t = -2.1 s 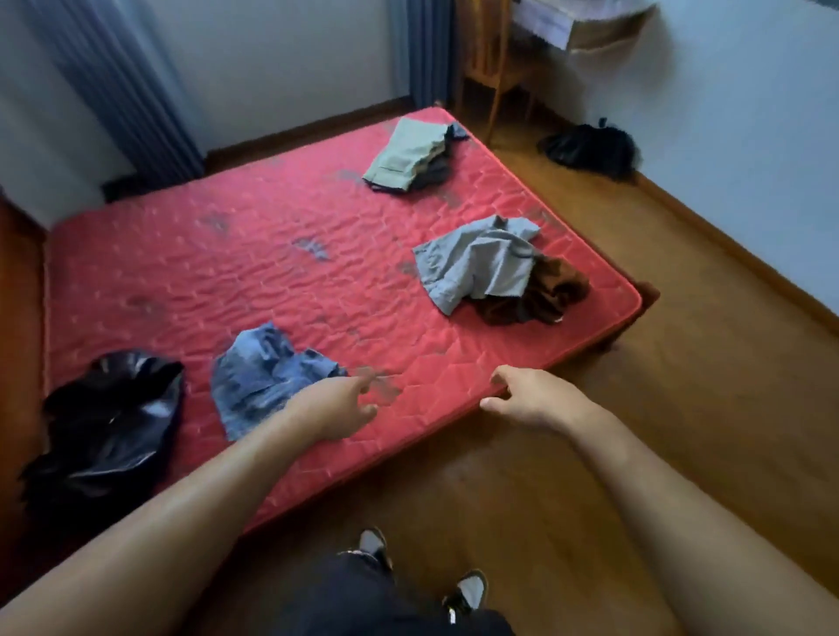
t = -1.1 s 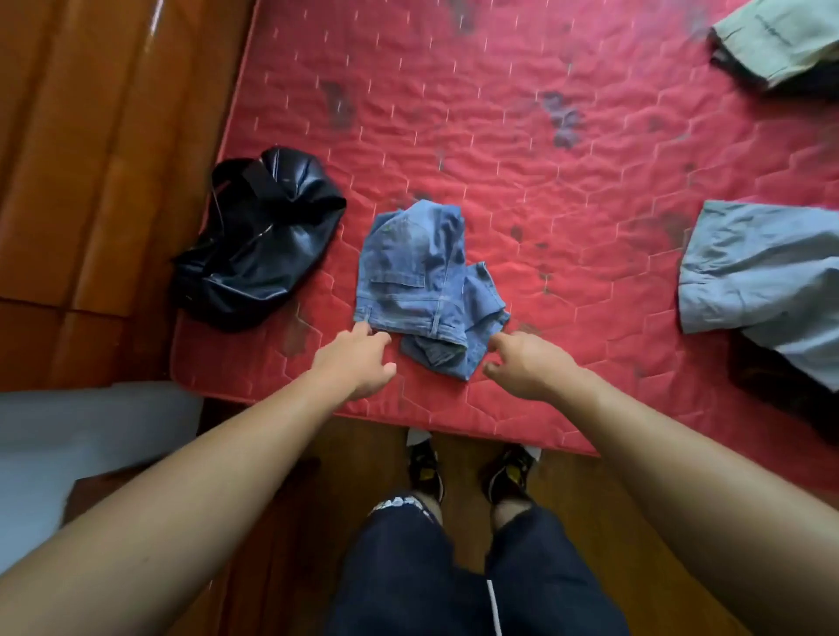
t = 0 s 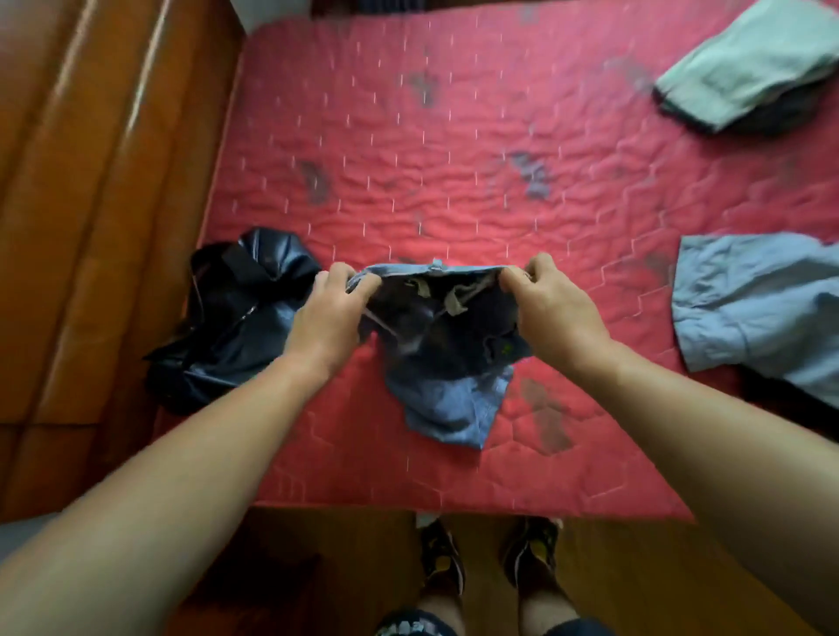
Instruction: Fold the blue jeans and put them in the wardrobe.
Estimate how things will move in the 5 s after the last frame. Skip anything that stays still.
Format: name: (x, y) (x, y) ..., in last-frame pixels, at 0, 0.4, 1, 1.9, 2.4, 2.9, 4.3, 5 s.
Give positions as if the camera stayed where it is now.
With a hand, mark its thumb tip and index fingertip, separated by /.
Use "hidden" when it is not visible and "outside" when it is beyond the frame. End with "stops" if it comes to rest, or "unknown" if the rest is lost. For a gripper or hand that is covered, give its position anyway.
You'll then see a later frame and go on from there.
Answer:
blue jeans: (446, 348) (498, 170) hidden hidden hidden hidden hidden hidden
left hand: (356, 330)/(369, 292) outside unknown
right hand: (528, 309)/(509, 285) outside unknown

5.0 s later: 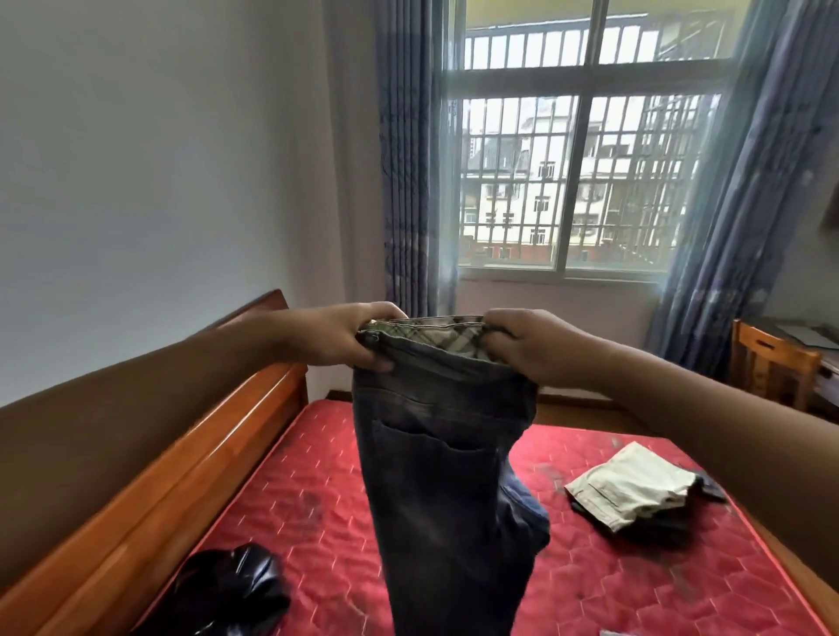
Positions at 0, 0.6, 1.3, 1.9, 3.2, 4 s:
blue jeans: (448, 485) (548, 469) (495, 433) (469, 416) (465, 398) (449, 458)
left hand: (389, 366)/(414, 334) (518, 358)/(514, 324) (517, 286)/(510, 268) (474, 240)/(475, 229) (465, 250)/(471, 238) (360, 355)/(377, 322)
right hand: (480, 338)/(494, 354) (555, 316)/(580, 326) (552, 383)/(533, 337) (568, 393)/(547, 398) (508, 329)/(500, 302) (477, 339)/(468, 327)

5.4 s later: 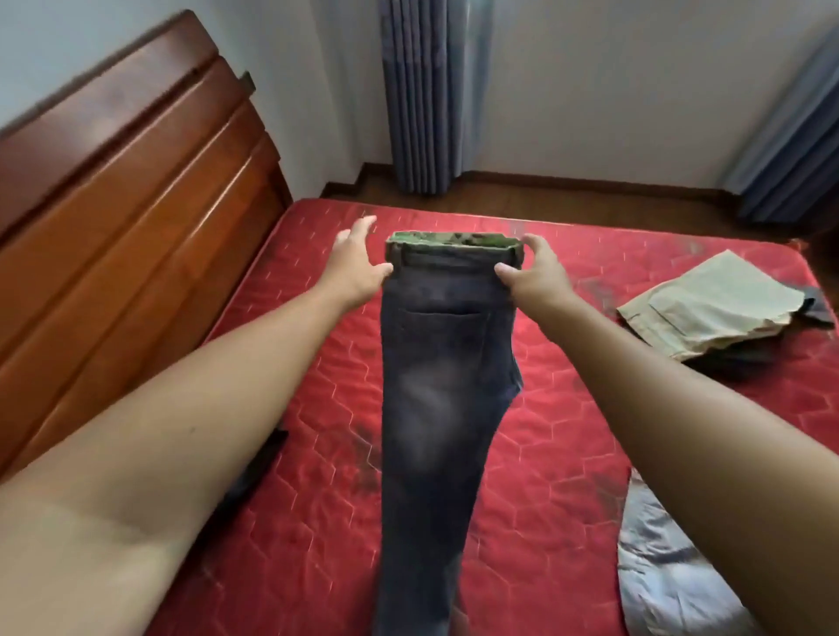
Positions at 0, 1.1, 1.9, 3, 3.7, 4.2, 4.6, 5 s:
blue jeans: (439, 420) (425, 497) (424, 457) (436, 505) (434, 481) (439, 488) (437, 506) (436, 505)
left hand: (389, 273)/(378, 231) (385, 608)/(382, 589) (380, 532)/(398, 522) (389, 618)/(385, 596) (415, 461)/(404, 444) (386, 602)/(391, 592) (403, 557)/(403, 520) (422, 512)/(420, 478)
right hand: (496, 273)/(506, 249) (432, 614)/(441, 609) (450, 539)/(443, 530) (437, 627)/(445, 627) (444, 466)/(462, 454) (451, 603)/(446, 600) (445, 562)/(451, 530) (430, 512)/(442, 480)

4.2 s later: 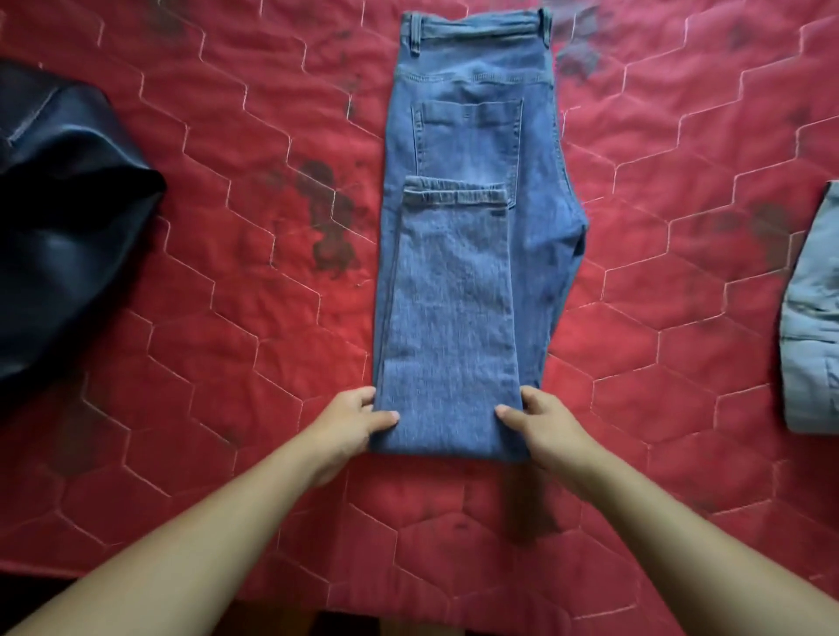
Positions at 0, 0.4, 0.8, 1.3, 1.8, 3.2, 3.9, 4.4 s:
blue jeans: (469, 249) (468, 276) (464, 277) (468, 276) (468, 276) (464, 291) (469, 260) (463, 319)
left hand: (395, 422)/(402, 407) (416, 358)/(410, 304) (442, 290)/(433, 237) (435, 252)/(422, 198) (410, 310)/(412, 279) (411, 263)/(413, 245) (410, 382)/(412, 375) (393, 415)/(399, 407)
right hand: (499, 412)/(491, 408) (487, 359)/(495, 312) (456, 289)/(472, 236) (471, 262)/(493, 197) (488, 321)/(486, 320) (489, 279)/(478, 266) (494, 381)/(490, 388) (484, 410)/(484, 410)

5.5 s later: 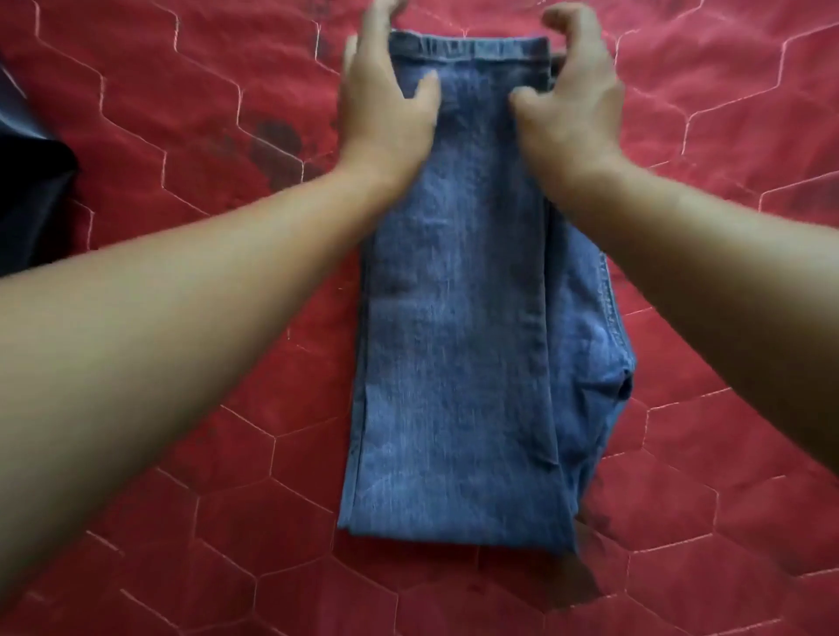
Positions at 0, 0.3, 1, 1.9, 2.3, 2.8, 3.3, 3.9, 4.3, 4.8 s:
blue jeans: (475, 302) (472, 299) (469, 298) (482, 307) (478, 318) (501, 257) (484, 327) (499, 286) (493, 287) (486, 275)
left hand: (428, 89)/(412, 29) (386, 63)/outside (438, 346)/(437, 281) (389, 443)/(392, 400) (317, 503)/(390, 468) (369, 250)/(358, 245) (394, 390)/(403, 369) (403, 211)/(409, 191) (447, 255)/(426, 162) (458, 308)/(437, 225)
right hand: (527, 108)/(538, 28) (553, 60)/outside (494, 359)/(503, 289) (509, 466)/(518, 402) (583, 527)/(526, 464) (609, 310)/(612, 303) (555, 421)/(538, 407) (578, 242)/(567, 238) (536, 258)/(574, 174) (493, 316)/(529, 232)

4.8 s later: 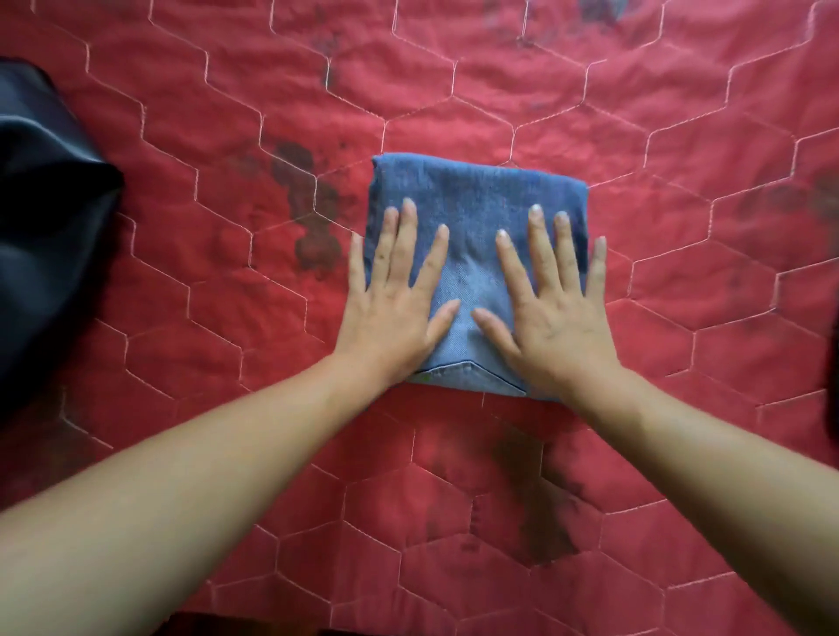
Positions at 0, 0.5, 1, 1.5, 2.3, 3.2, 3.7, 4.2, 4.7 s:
blue jeans: (475, 273) (479, 282) (461, 462) (481, 289) (487, 266) (492, 267) (472, 288) hidden hidden
left hand: (451, 302)/(432, 231) (442, 230)/(435, 155) (422, 402)/(417, 364) (403, 264)/(399, 224) (452, 294)/(446, 231) (424, 266)/(387, 215) (373, 293)/(369, 264) unknown
right hand: (480, 308)/(511, 235) (505, 239)/(529, 183) (491, 405)/(516, 372) (575, 271)/(590, 220) (477, 301)/(501, 240) (532, 281)/(598, 249) (539, 317)/(533, 281) unknown

